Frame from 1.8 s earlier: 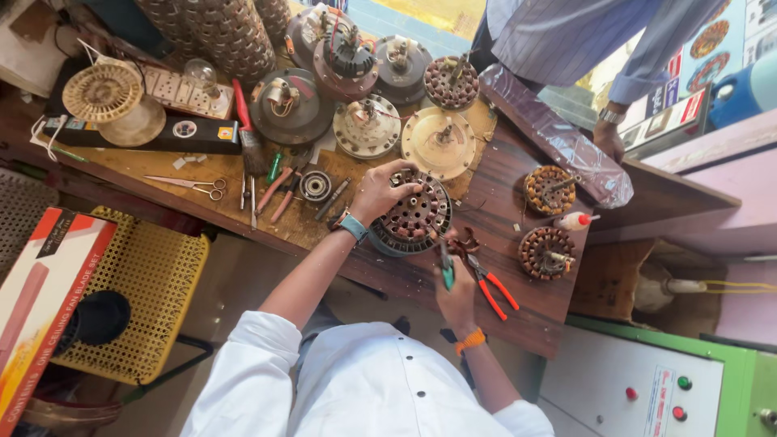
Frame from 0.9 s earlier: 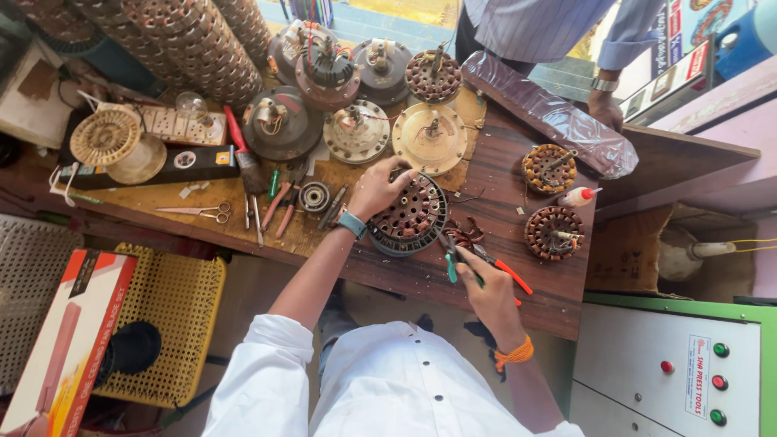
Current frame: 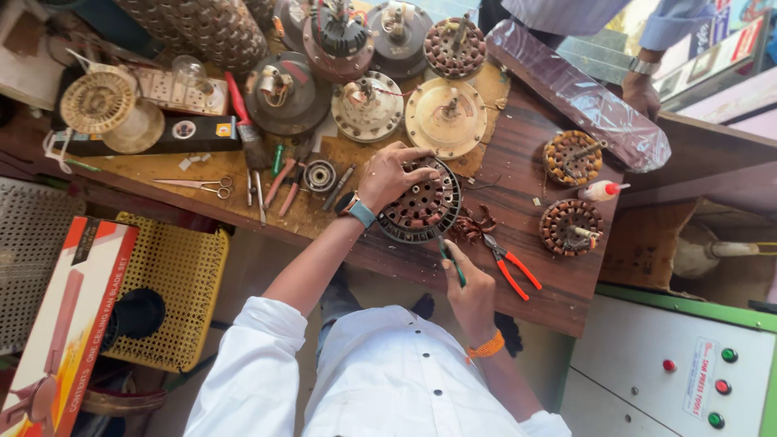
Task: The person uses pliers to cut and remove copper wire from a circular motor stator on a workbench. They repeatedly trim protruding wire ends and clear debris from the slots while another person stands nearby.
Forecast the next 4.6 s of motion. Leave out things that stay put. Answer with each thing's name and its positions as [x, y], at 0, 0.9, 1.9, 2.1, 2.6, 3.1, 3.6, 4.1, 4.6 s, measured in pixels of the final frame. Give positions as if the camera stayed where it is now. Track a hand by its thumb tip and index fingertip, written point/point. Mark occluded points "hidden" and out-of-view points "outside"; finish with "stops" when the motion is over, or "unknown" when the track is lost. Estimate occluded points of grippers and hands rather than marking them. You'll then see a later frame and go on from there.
motor stator with shaft and cut copper windings: [419, 198] [430, 203] [409, 210] [410, 207] [410, 212] [415, 213] [421, 211] [420, 210] [411, 203]
green-handled pliers: [450, 259] [457, 268] [483, 275] [454, 266] [440, 270] [439, 283] [432, 263] [503, 279] [529, 293]
left hand: [436, 175]/[428, 152] [450, 180]/[433, 149] [400, 176]/[387, 164] [411, 175]/[396, 163] [425, 191]/[422, 171] [430, 190]/[422, 168] [433, 189]/[426, 167] [431, 192]/[421, 174] [438, 232]/[435, 223]
right hand: [443, 257]/[448, 237] [442, 289]/[434, 283] [489, 278]/[495, 261] [462, 278]/[469, 257] [434, 267]/[441, 249] [437, 285]/[422, 288] [435, 273]/[441, 247] [490, 274]/[502, 271] [533, 289]/[541, 283]

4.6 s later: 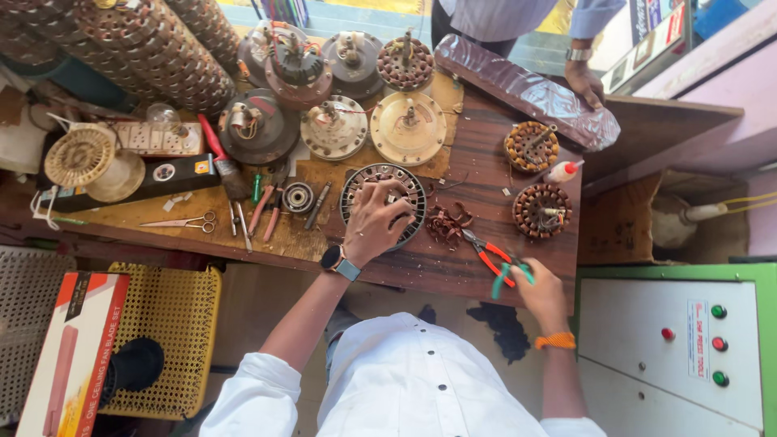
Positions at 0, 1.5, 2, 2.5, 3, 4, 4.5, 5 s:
green-handled pliers: [510, 269] hidden [553, 268] stops
right hand: [513, 265]/[521, 259] [512, 206]/[502, 201] [500, 231]/[493, 229] [508, 225]/[501, 224] [510, 232]/[501, 230] [513, 247]/[504, 244] [509, 252]/[500, 249] [514, 257]/[504, 255]

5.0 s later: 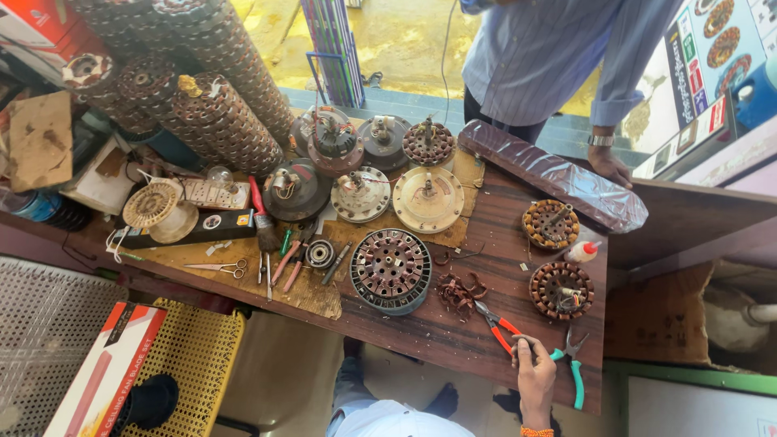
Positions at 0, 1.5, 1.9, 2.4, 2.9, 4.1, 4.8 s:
motor stator with shaft and cut copper windings: [391, 265] [397, 266] [396, 266] [362, 249] [400, 265] [391, 273] [382, 270]
left hand: [318, 417]/[319, 419] [413, 300]/[406, 240] [411, 298]/[397, 230] [386, 289]/[345, 209] [391, 301]/[369, 245] [386, 256]/[381, 249] [361, 293]/[359, 288]
right hand: [522, 342]/[513, 338] [491, 330]/[502, 309] [489, 322]/[505, 305] [446, 297]/[437, 289] [439, 231]/[429, 239] [504, 332]/[508, 319] [491, 327]/[487, 319]

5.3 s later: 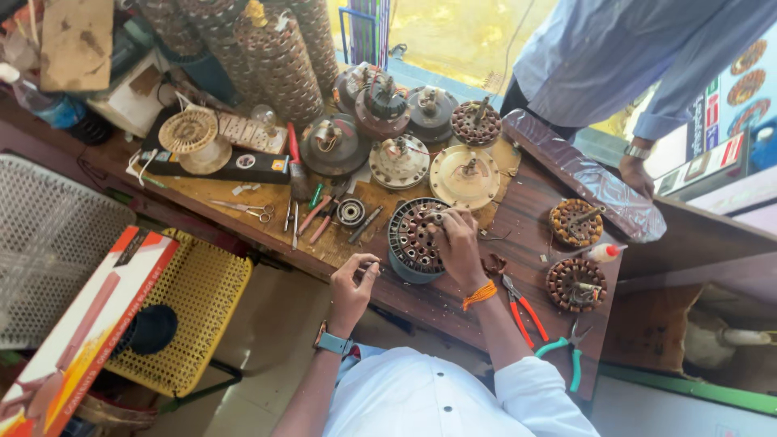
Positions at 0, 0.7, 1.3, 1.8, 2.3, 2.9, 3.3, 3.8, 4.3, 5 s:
motor stator with shaft and cut copper windings: [424, 234] [425, 236] [437, 243] stops
left hand: [376, 263]/[377, 259] [429, 254]/[421, 226] [427, 256]/[421, 232] [419, 256]/[427, 237] [430, 242]/[430, 236] [424, 247]/[424, 236] [432, 251]/[432, 240] [423, 237]/[423, 231] [434, 242]/[435, 231] [426, 242]/[425, 233]
right hand: [432, 225]/[432, 217] [405, 165]/[406, 168] [441, 268]/[443, 248] [445, 276]/[440, 245] [445, 281]/[445, 246] [444, 279]/[447, 248] [446, 280]/[449, 251] stops

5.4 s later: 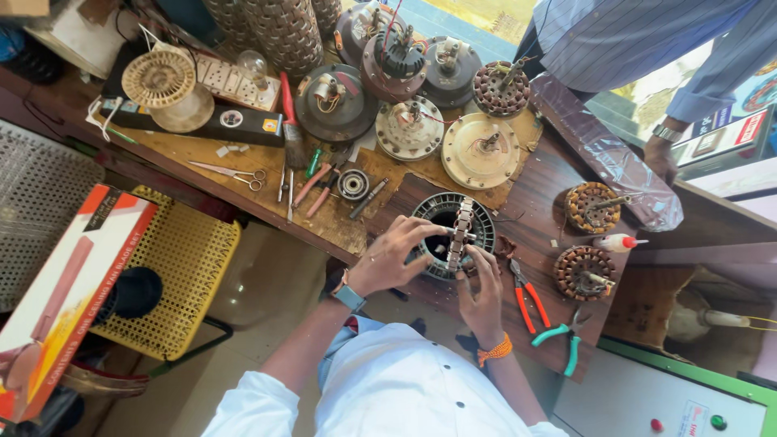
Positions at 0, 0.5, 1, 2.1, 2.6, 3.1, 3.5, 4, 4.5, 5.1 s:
left hand: [433, 262]/[441, 230] [463, 259]/[453, 212] [449, 244]/[439, 198] [443, 234]/[434, 200] [431, 237]/[416, 202] [422, 232]/[404, 198] [442, 246]/[445, 229] [441, 240]/[438, 216] [447, 230]/[443, 210] [442, 237]/[430, 207]
right hand: [461, 272]/[470, 248] [463, 284]/[465, 248] [473, 281]/[461, 233] [582, 393]/[597, 381] unknown

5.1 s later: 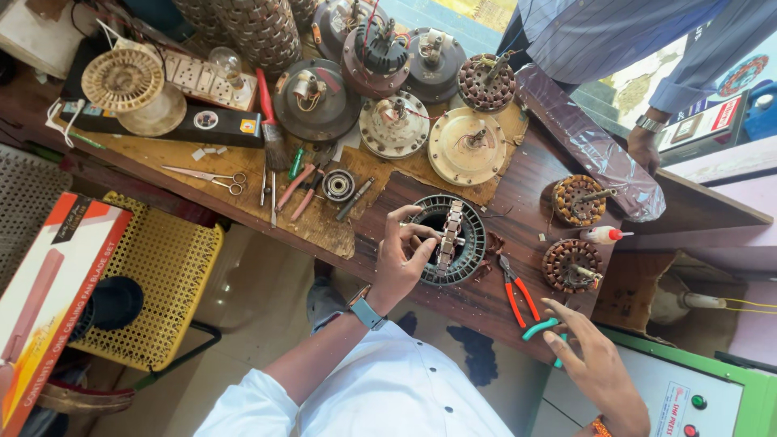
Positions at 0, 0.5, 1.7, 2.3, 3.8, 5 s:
left hand: [430, 240]/[417, 210] [436, 236]/[419, 207] [428, 269]/[427, 237] [434, 238]/[431, 219] [443, 229]/[425, 194] [431, 243]/[435, 221]
right hand: [550, 338]/[550, 301] [553, 341]/[556, 306] [537, 345]/[540, 313] [484, 318]/[487, 279] [453, 270]/[458, 228] [467, 272]/[457, 232]

